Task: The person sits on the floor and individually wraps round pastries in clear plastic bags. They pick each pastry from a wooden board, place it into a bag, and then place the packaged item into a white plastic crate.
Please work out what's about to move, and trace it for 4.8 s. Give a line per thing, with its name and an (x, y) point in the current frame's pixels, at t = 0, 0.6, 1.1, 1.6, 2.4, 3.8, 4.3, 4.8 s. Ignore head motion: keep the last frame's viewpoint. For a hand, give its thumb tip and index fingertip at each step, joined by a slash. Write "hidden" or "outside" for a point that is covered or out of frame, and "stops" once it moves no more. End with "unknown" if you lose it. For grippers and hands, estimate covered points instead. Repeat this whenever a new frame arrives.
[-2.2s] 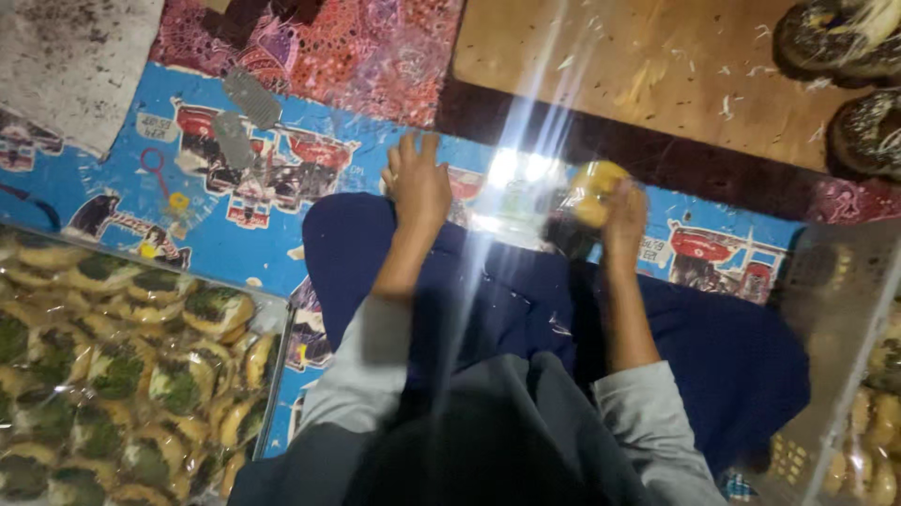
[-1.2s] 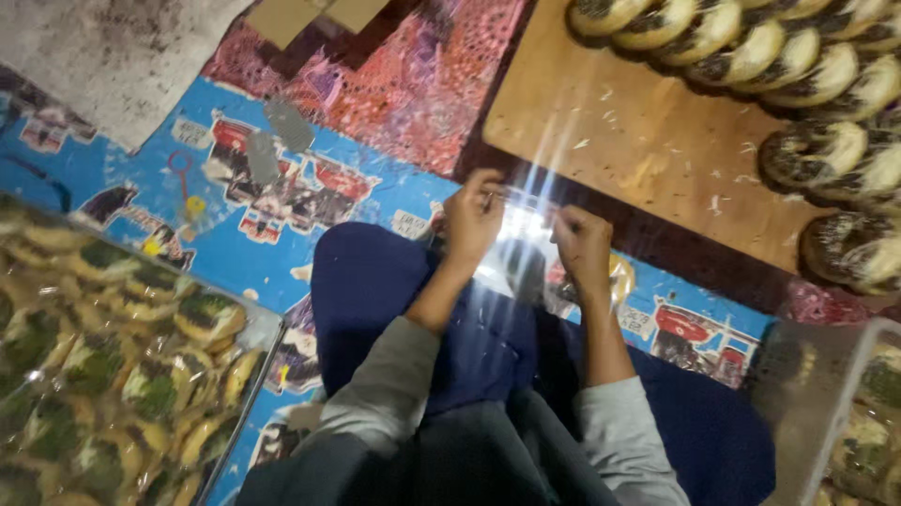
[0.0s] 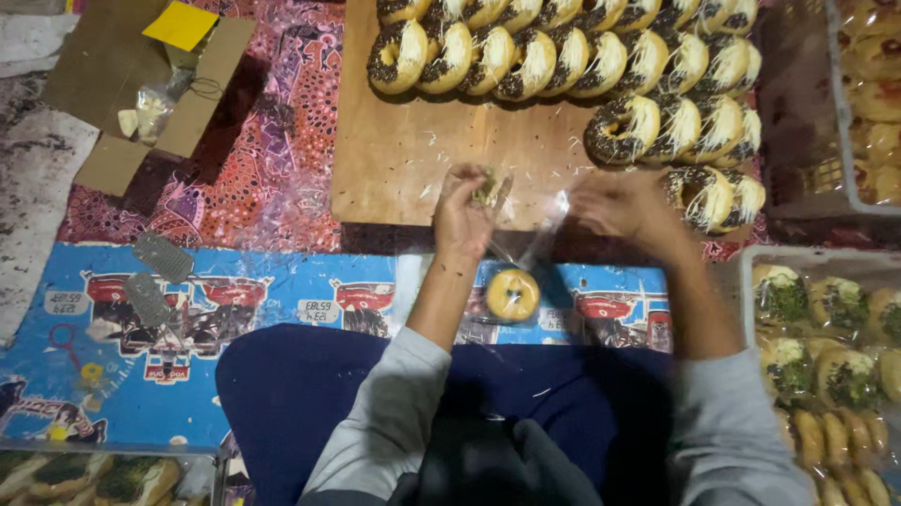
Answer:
chocolate and cheese ring pastry: (622, 129) (577, 225) (483, 214) (392, 306) (304, 430) (290, 391) (350, 363) (524, 291)
clear plastic bag with green logo: (493, 197) (442, 186) (461, 225) (343, 350) (229, 491) (258, 411) (336, 372) (522, 293)
left hand: (479, 176)/(470, 168) (406, 179)/(439, 164) (477, 236)/(476, 207) (423, 375)/(410, 343) (276, 431)/(283, 418) (266, 429)/(276, 443) (329, 383)/(334, 393) (518, 289)/(505, 293)
right hand: (564, 210)/(560, 177) (562, 253)/(592, 182) (474, 253)/(513, 202) (419, 329)/(420, 277) (289, 391)/(268, 362) (371, 352)/(380, 354) (448, 316)/(457, 294) (538, 279)/(559, 266)

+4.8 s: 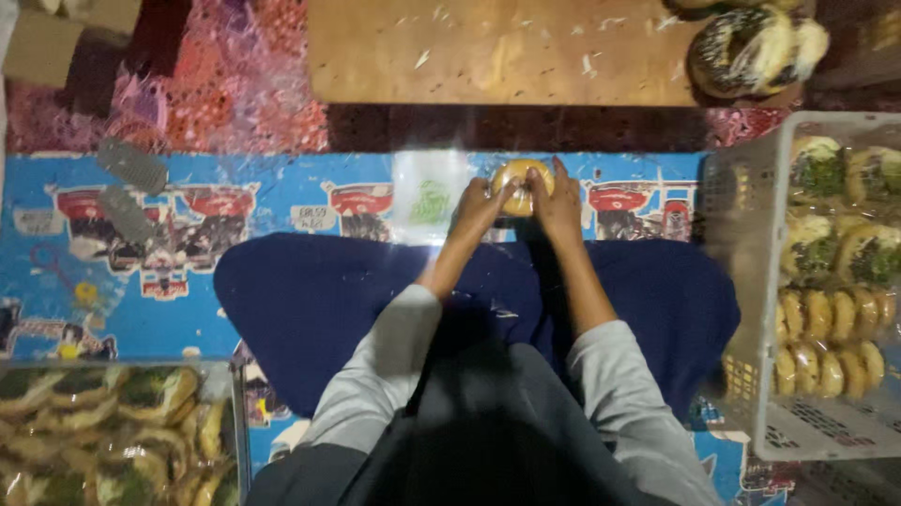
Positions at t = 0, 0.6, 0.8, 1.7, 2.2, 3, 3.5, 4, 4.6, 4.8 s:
wrapped round pastry: (521, 201) (652, 251) (804, 310) (784, 278) stops
wrapped round pastry: hidden (526, 177) (526, 177) (639, 212) (873, 285) outside stops
chocolate and cheese ring pastry: (521, 186) (645, 237) (812, 302) (865, 308) (854, 300) (837, 288) stops
chocolate and cheese ring pastry: (742, 52) (742, 52) (742, 52) (742, 52) (742, 52) (742, 52) (742, 52) (742, 52) (747, 52) (660, 132)
clear plastic bag with green logo: (521, 186) (645, 237) (812, 312) (865, 308) (854, 300) (837, 288) stops
clear plastic bag with green logo: hidden hidden hidden hidden hidden (449, 155) (468, 138) (552, 63) (557, 49) (537, 39)
left hand: (513, 184)/(498, 191) (637, 284)/(676, 262) (643, 255)/(678, 200) (630, 161)/(679, 195) (678, 277)/(674, 291) (430, 130)/(441, 117) (445, 93)/(427, 54) (552, 68)/(559, 22) (526, 23)/(576, 19) (500, 33)/(557, 13)
right hand: (536, 171)/(559, 156) (684, 235)/(658, 218) (850, 315)/(835, 294) (886, 315)/outside (811, 297)/(894, 275) (570, 130)/(585, 92) (519, 119)/(541, 72) (569, 145)/(581, 93) (736, 107)/(806, 22) (656, 176)/(717, 94)

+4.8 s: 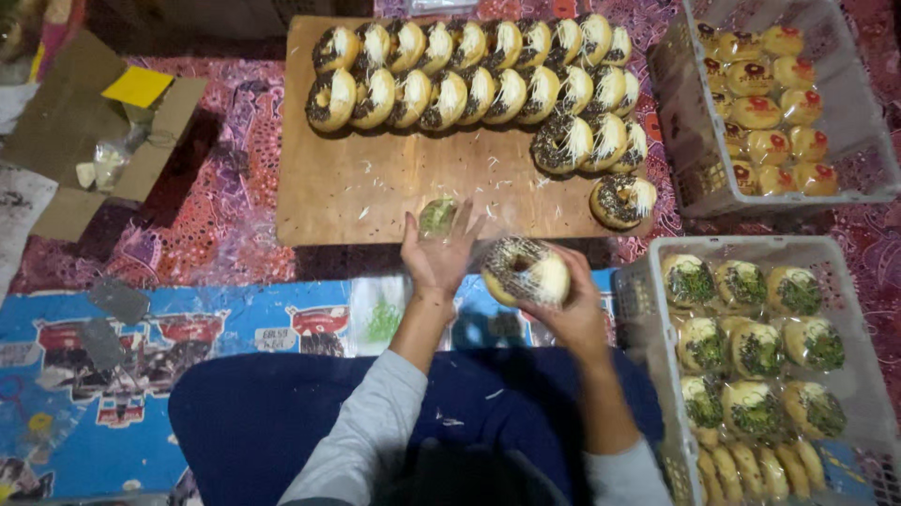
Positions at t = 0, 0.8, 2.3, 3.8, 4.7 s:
chocolate and cheese ring pastry: (525, 274) (414, 267) (304, 422) (443, 321) (466, 328)
clear plastic bag with green logo: (441, 219) (419, 253) (315, 420) (446, 322) (471, 324)
clear plastic bag with green logo: hidden hidden hidden (388, 322) (399, 253)
left hand: (406, 217)/(442, 204) (441, 347)/(429, 324) (197, 435)/(237, 414) (369, 298)/(372, 279) (408, 296)/(404, 285)
right hand: (515, 303)/(541, 246) (422, 296)/(442, 251) (313, 397)/(308, 389) (435, 281)/(438, 281) (401, 283)/(406, 252)

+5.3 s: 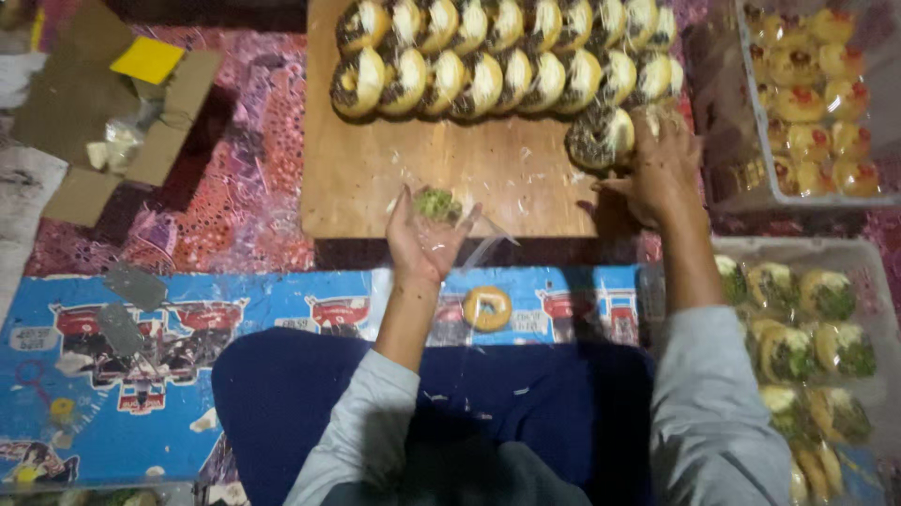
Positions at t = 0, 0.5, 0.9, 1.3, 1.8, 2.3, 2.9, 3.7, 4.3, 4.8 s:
chocolate and cheese ring pastry: (601, 138) (515, 255) (444, 244) (414, 257) (284, 400) (249, 451) (295, 429) (358, 346) (456, 322) (468, 322)
clear plastic bag with green logo: (441, 211) (427, 199) (435, 215) (427, 235) (311, 377) (280, 425) (313, 420) (364, 343) (458, 321) (469, 322)
clear plastic bag with green logo: hidden hidden hidden hidden hidden hidden hidden hidden (403, 323) (385, 326)
left hand: (404, 191)/(425, 195) (386, 193)/(410, 181) (400, 232)/(436, 207) (437, 317)/(429, 301) (243, 417)/(240, 406) (232, 443)/(232, 430) (186, 435)/(226, 405) (313, 382)/(314, 384) (391, 305)/(396, 302) (337, 288)/(319, 269)
right hand: (596, 189)/(627, 122) (508, 283)/(535, 220) (439, 280)/(470, 236) (446, 292)/(454, 253) (307, 392)/(307, 367) (211, 461)/(180, 450) (297, 406)/(289, 392) (400, 335)/(403, 311) (438, 289)/(452, 267) (398, 302)/(410, 277)

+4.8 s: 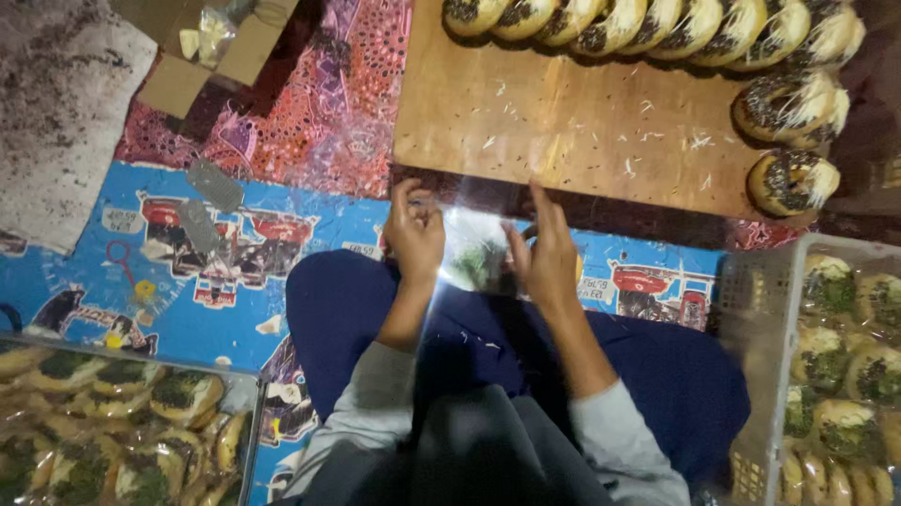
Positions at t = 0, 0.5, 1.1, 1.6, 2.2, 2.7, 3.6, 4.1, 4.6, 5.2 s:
chocolate and cheese ring pastry: (791, 183) (791, 183) (764, 182) (602, 202) (543, 197) (430, 307) (308, 367) (361, 362) (342, 327) (476, 285)
clear plastic bag with green logo: (476, 253) (537, 203) (581, 157) (584, 181) (544, 199) (425, 317) (293, 374) (355, 366) (337, 330) (477, 285)
left hand: (432, 206)/(418, 182) (527, 191)/(526, 163) (541, 133)/(583, 137) (512, 152)/(558, 116) (565, 283)/(562, 267) (395, 326)/(398, 320) (265, 364)/(273, 343) (300, 341)/(332, 332) (316, 347)/(319, 364) (446, 302)/(444, 302)
right hand: (504, 229)/(523, 204) (521, 250)/(529, 216) (747, 212)/(798, 160) (588, 234)/(662, 188) (537, 232)/(584, 185) (435, 310)/(449, 294) (378, 304)/(365, 278) (375, 311)/(358, 316) (379, 315)/(388, 324) (494, 264)/(491, 265)

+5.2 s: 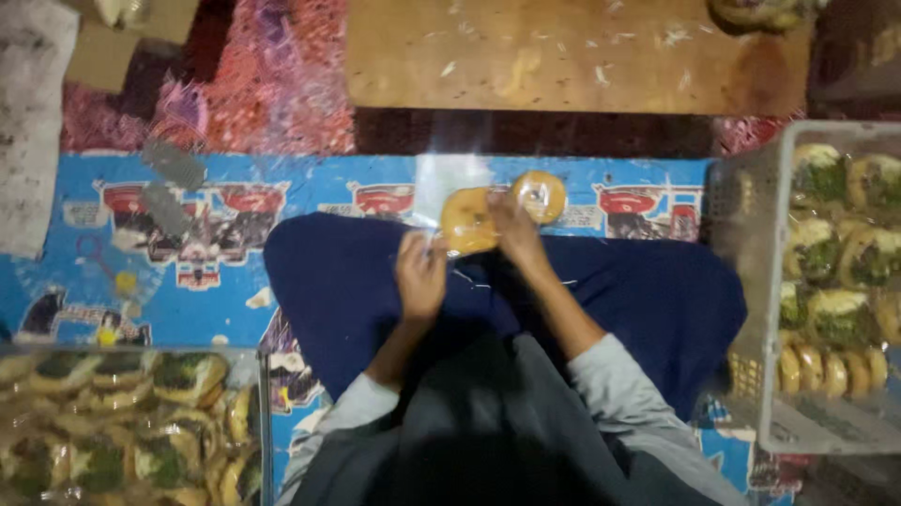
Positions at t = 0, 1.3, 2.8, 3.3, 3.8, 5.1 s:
chocolate and cheese ring pastry: (538, 197) (820, 388) (807, 384) hidden hidden hidden
chocolate and cheese ring pastry: (472, 221) (862, 392) (900, 387) hidden hidden hidden
clear plastic bag with green logo: (538, 197) (798, 385) hidden hidden hidden hidden
clear plastic bag with green logo: (472, 221) (862, 392) (900, 387) hidden hidden hidden
clear plastic bag with green logo: hidden (395, 185) (395, 185) (395, 185) (428, 182) (442, 141)
left hand: (442, 243)/(441, 243) (615, 242)/(643, 185) (739, 212)/(779, 262) (635, 264)/(633, 262) (420, 162)/(423, 149) (402, 139)/(399, 122)
right hand: (488, 197)/(486, 200) (850, 402)/(837, 387) (806, 314)/(888, 289) unknown

